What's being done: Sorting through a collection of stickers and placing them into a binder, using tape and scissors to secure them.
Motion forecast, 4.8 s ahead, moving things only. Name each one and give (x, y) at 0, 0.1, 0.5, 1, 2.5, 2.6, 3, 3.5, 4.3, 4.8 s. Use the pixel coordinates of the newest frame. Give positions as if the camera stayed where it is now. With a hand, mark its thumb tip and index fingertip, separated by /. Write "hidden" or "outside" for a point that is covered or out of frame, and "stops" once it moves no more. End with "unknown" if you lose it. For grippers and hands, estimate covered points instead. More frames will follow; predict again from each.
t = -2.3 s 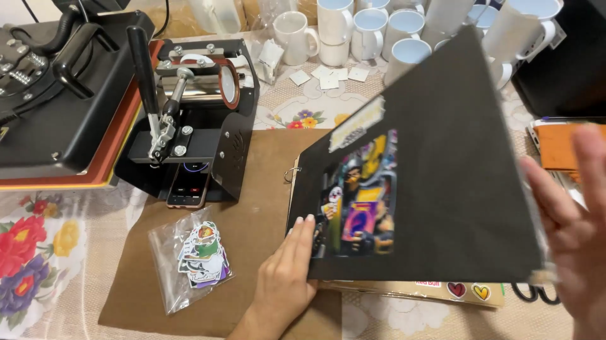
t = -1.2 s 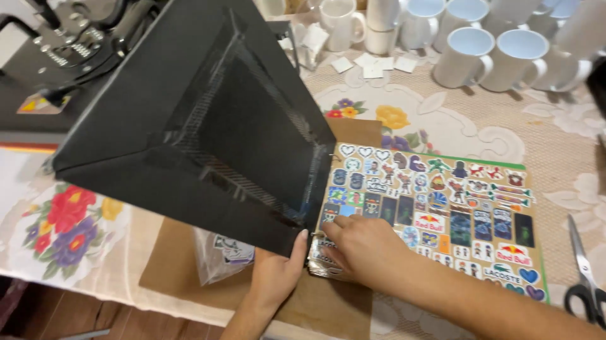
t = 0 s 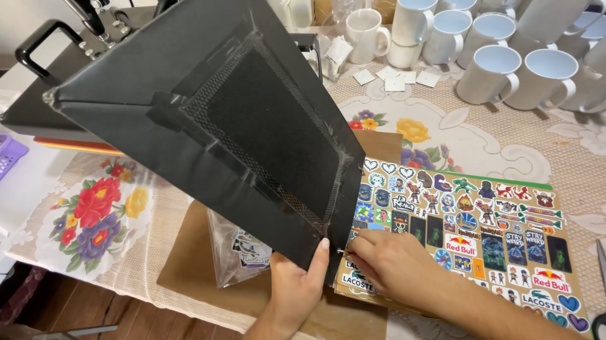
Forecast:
black ring binder with sticker pages: (355, 198) (358, 198) (355, 199) (375, 191) outside outside outside (388, 260) (331, 287) (333, 287)
left hand: (325, 242)/(329, 250) (330, 246)/(331, 250) (328, 250)/(329, 248) (336, 225)/(337, 234) (395, 205)/(425, 171) (397, 228)/(441, 191) (338, 285)/(384, 220) (230, 339)/(232, 321) (206, 275)/(222, 254) (213, 269)/(233, 247)
right hand: (350, 256)/(358, 254) (364, 263)/(359, 261) (346, 261)/(358, 261) (395, 286)/(420, 203) unknown

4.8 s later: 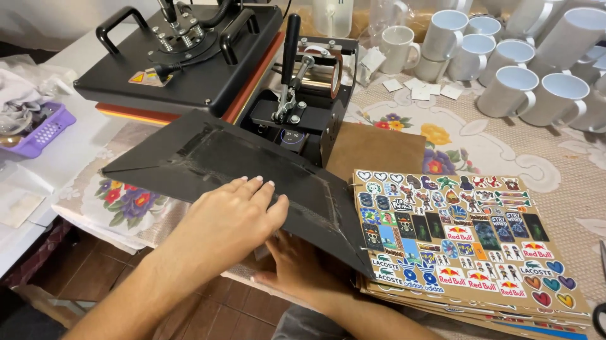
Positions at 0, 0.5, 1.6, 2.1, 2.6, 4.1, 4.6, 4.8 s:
black ring binder with sticker pages: (365, 231) (355, 232) (355, 233) (349, 218) stops
clear plastic bag of stickers: hidden (287, 291) hidden (526, 197) stops
black mug heat press: (301, 99) (301, 99) (301, 99) (295, 102) (293, 103) (293, 90) stops
smartphone showing a timer: (291, 141) (291, 141) (291, 141) (274, 143) (275, 146) (279, 133) stops
left hand: (257, 217)/(276, 199) (236, 242)/(261, 223) (243, 203)/(240, 187) (251, 158)/(247, 144) (252, 161)/(239, 173) (239, 157)/(235, 152) (321, 246)/(318, 231) unknown
right hand: (254, 278)/(262, 230) (305, 301)/(294, 277) (496, 146)/(516, 108) (295, 133)/(322, 119) (297, 135)/(327, 115) (374, 150)/(377, 136) (375, 113)/(365, 111) (364, 88)/(361, 82)

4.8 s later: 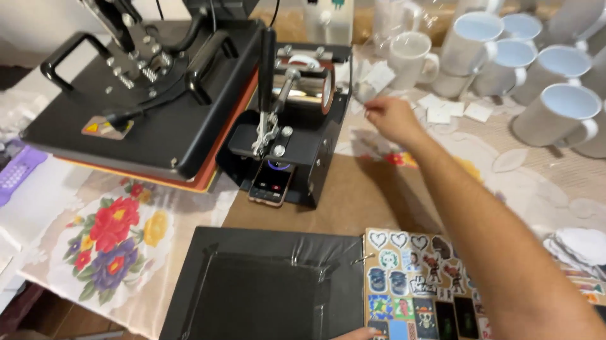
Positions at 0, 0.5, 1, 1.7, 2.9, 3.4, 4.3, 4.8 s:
black ring binder with sticker pages: (365, 293) (360, 316) (348, 298) (346, 290) stops
clear plastic bag of stickers: (578, 247) (578, 247) (578, 247) (579, 240) (542, 239) (497, 242) (492, 263) (492, 261)
right hand: (370, 114)/(366, 106) outside/(595, 211) outside (590, 219)/outside outside outside (605, 285)/outside outside

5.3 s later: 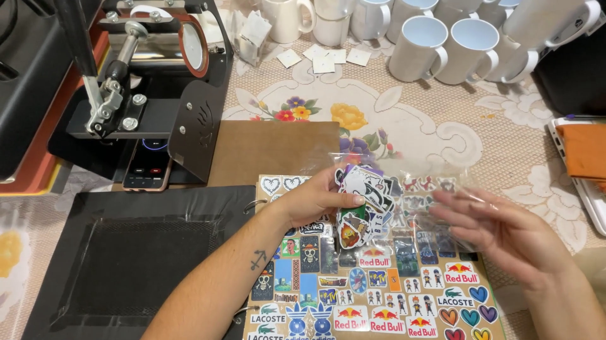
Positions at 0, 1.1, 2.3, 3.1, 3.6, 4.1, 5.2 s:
clear plastic bag of stickers: (388, 203) (396, 219) (376, 222) (388, 217) (383, 211) (332, 145) (318, 131)
small campfire sticker: (349, 235) (353, 244) (352, 241) (394, 206) (424, 181) (446, 256) (558, 164)
left hand: (360, 201)/(366, 165) (364, 210)/(381, 181) (361, 210)/(379, 175) (343, 212)/(367, 165) (357, 219)/(375, 167) (314, 154)/(300, 121) outside/(371, 332)
right hand: (475, 212)/(454, 192) (462, 234)/(424, 221) (368, 237)/(358, 233) (374, 212)/(371, 194) (442, 187)/(424, 183) (458, 252)/(451, 243) (565, 172)/(566, 172)

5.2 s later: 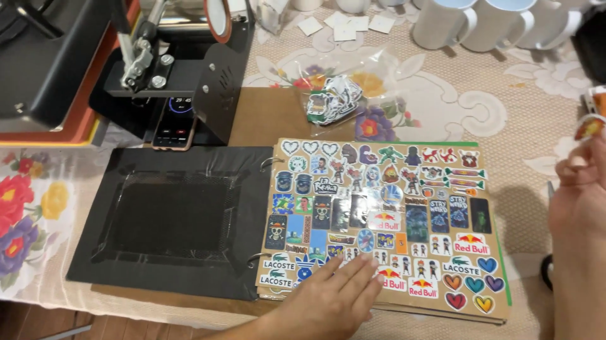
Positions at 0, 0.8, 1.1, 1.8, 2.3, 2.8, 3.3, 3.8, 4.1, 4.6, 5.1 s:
black ring binder with sticker pages: (273, 222) (276, 221) (285, 211) (273, 215) (268, 217) stops
small campfire sticker: (589, 127) (542, 160) (476, 181) (466, 178) (409, 162) (386, 264) (375, 227) (368, 201) (364, 189) (332, 187) (379, 186)
roll of clear packing tape: outside outside outside outside outside outside (559, 206) (493, 166) (483, 108) (483, 100) (483, 100)
left hand: (373, 311)/(379, 281) (312, 249)/(311, 239) (219, 265)/(209, 266) (151, 271)/(148, 288) (167, 290)/(140, 305) (378, 269)/(389, 241) (371, 204)/(383, 184) (370, 189)/(389, 190) (372, 194)/(378, 171) (344, 193)/(344, 185) (139, 146)/(127, 158)
right hand: (596, 136)/(598, 136) (546, 160)/(547, 147) (491, 179)/(485, 168) (477, 174)/(473, 162) (411, 155)/(415, 132) (394, 276)/(391, 265) unknown

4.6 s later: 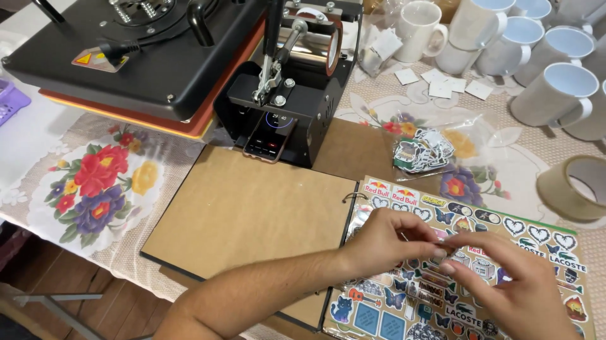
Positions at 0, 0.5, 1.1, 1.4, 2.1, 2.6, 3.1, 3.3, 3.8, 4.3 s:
small campfire sticker: (445, 248) (487, 258) (535, 260) (527, 262) (505, 197) (517, 211) (546, 203) stops
small piece of clear tape: hidden hidden (235, 147) (236, 148) (400, 241) (536, 254) (548, 240) (561, 239) (576, 248) (584, 259)
left hand: (442, 254)/(440, 245) (246, 155)/(229, 162) (227, 147)/(228, 149) (228, 145)/(232, 152) (396, 244)/(385, 242) (529, 253)/(518, 249) (536, 237)/(523, 232) (544, 231)/(530, 231) (558, 234)/(548, 234) (543, 204)/(541, 204)
right hand: (445, 269)/(446, 246) (495, 263)/(496, 250) (544, 264)/(541, 256) (532, 263)/(532, 253) (514, 195)/(514, 186) (522, 205)/(519, 193) (598, 258)/(598, 225) (584, 288)/(603, 240) (580, 260)/(601, 247) outside/(603, 264)

